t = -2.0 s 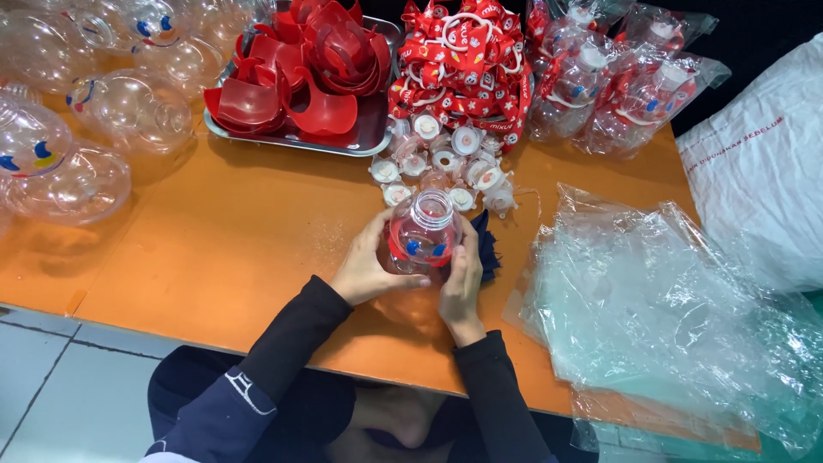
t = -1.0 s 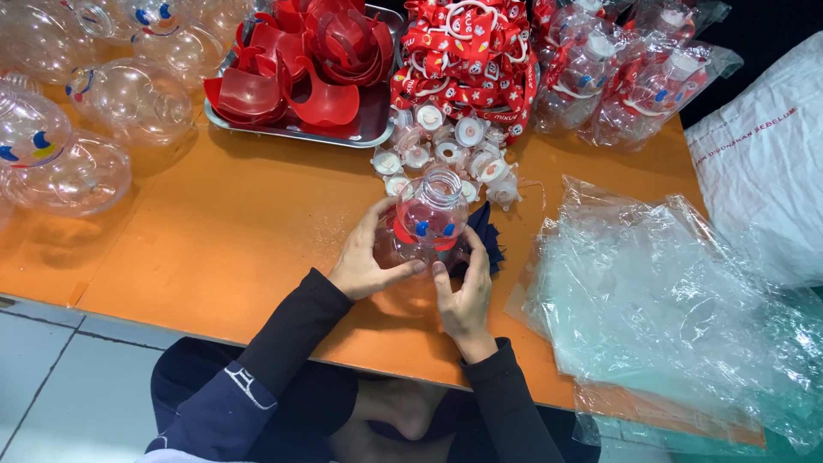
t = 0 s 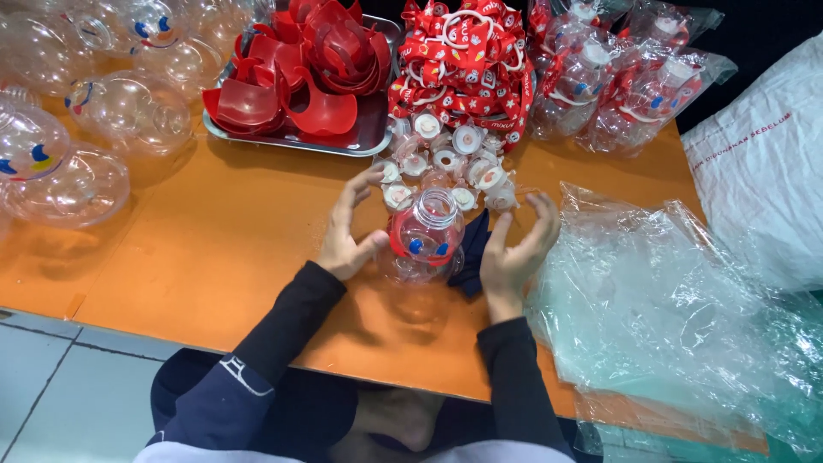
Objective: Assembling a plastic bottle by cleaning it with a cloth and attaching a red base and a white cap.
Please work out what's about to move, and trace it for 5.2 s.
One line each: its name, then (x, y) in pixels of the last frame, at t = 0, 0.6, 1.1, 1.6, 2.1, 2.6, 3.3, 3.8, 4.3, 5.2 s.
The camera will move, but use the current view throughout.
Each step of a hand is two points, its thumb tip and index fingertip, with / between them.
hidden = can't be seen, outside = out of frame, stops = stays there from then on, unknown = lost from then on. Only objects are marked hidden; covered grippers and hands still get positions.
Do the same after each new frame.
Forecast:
white bottle cap: (487, 177) (491, 183) (502, 182) (497, 208) (453, 198) stops
left hand: (388, 240)/(384, 176) (389, 200)/(437, 190) (410, 230)/(435, 197) (449, 274)/(425, 190) (450, 277)/(429, 189) (449, 271)/(429, 189) stops
right hand: (508, 213)/(526, 196) (485, 198)/(484, 182) (501, 201)/(509, 185) (493, 233)/(503, 217) (451, 220)/(459, 204) (425, 216)/(455, 203) (431, 215)/(459, 203) (448, 220)/(456, 208) (415, 200)/(478, 186) (444, 207)/(482, 199)

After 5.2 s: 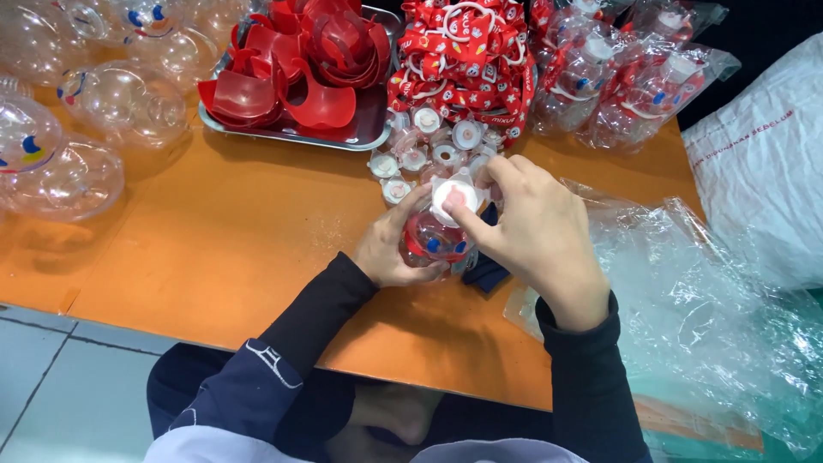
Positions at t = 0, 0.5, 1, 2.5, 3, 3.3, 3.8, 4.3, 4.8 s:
white bottle cap: (454, 199) (456, 193) (525, 167) hidden hidden hidden hidden hidden hidden
white bottle cap: (501, 187) (501, 187) (501, 187) (500, 184) (453, 206) (451, 206) (457, 202) (455, 202) (452, 207)
right hand: (444, 203)/(483, 195) (451, 212)/(446, 175) (503, 173)/(531, 158) (516, 191)/(528, 165) (478, 189)/(474, 163) (457, 232)/(441, 183) (426, 217)/(473, 202) (464, 230)/(442, 178) (438, 175)/(455, 188)

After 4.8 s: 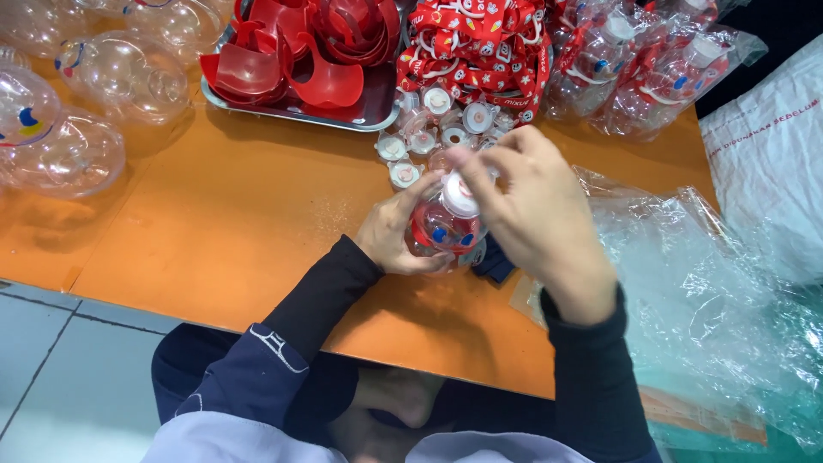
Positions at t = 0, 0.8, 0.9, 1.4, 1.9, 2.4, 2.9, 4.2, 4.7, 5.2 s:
clear snowman bottle with red base: (446, 225) (436, 226) (438, 228) (444, 226) (442, 227) (442, 224) (444, 224) (428, 210) stops
white bottle cap: (463, 193) (469, 190) (472, 191) (479, 195) (490, 192) (485, 189) (499, 181) (519, 149) (519, 160) (519, 160)
white bottle cap: hidden hidden hidden hidden hidden hidden hidden (472, 182) (472, 179) (483, 149)
left hand: (449, 258)/(435, 174) (449, 258)/(435, 177) (449, 259)/(434, 177) (447, 255)/(438, 175) (448, 259)/(437, 177) (447, 256)/(433, 173) (447, 256)/(436, 175) (433, 244)/(419, 160) (435, 242)/(419, 157) (437, 247)/(424, 160)
right hand: (451, 158)/(466, 173) (441, 191)/(480, 199) (434, 187)/(483, 188) (455, 208)/(452, 164) (424, 204)/(489, 144) (439, 201)/(478, 175) (467, 202)/(468, 141) (512, 136)/(518, 134) (473, 179)/(478, 176) (493, 155)/(494, 149)

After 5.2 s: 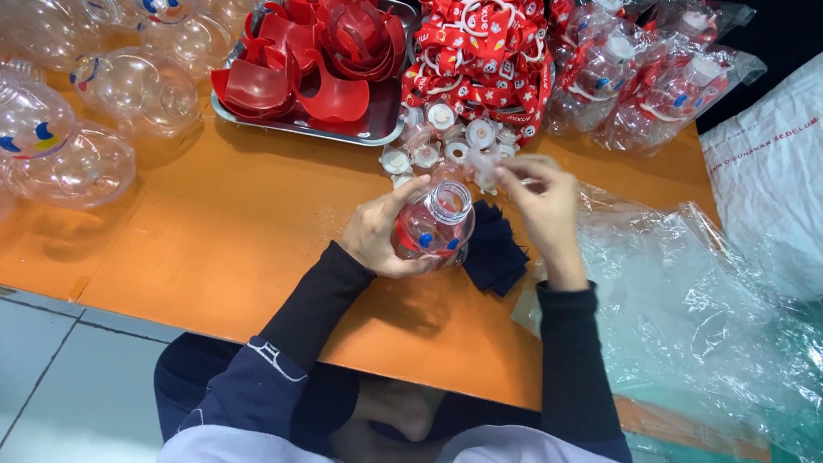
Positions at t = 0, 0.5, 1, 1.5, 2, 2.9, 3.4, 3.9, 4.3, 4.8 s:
clear snowman bottle with red base: (435, 225) (425, 228) (425, 229) (429, 227) (431, 225) (429, 225) (429, 225) (431, 224) (420, 223) (376, 195)
white bottle cap: (485, 168) (440, 202) (436, 197) (445, 192) (448, 191) (440, 198) (443, 192) (442, 197) (486, 129) (505, 156)
left hand: (439, 261)/(427, 176) (440, 264)/(422, 176) (447, 257)/(430, 181) (448, 257)/(426, 177) (444, 253)/(418, 178) (444, 254)/(409, 172) (443, 256)/(412, 173) (446, 255)/(413, 173) (434, 251)/(405, 173) (394, 219)/(360, 146)
right hand: (495, 172)/(496, 165) (439, 214)/(448, 192) (449, 205)/(430, 169) (434, 208)/(469, 187) (434, 198)/(459, 164) (418, 164)/(479, 179) (426, 204)/(431, 173) (436, 183)/(468, 118) (483, 150)/(493, 116) (490, 166)/(503, 154)

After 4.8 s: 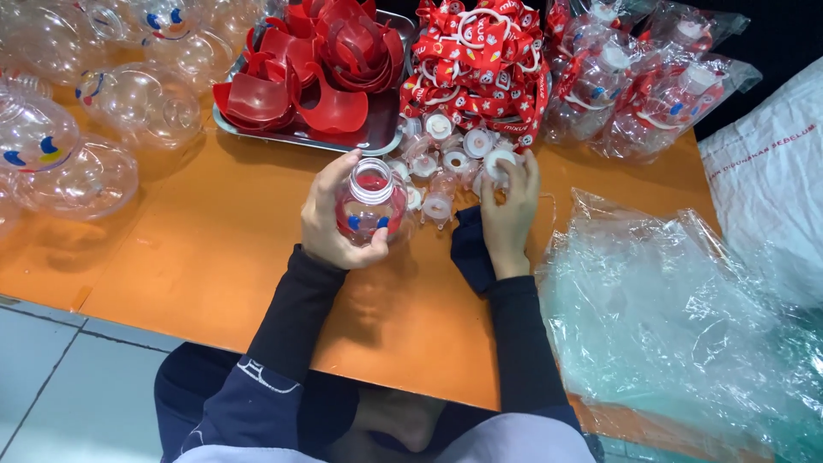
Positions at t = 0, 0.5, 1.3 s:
clear snowman bottle with red base: (370, 206) (350, 198) (358, 204)
left hand: (389, 229)/(354, 159) (376, 214)/(330, 151) (382, 224)/(336, 158)
right hand: (486, 176)/(499, 164) (418, 210)/(417, 188) (406, 207)/(406, 197)

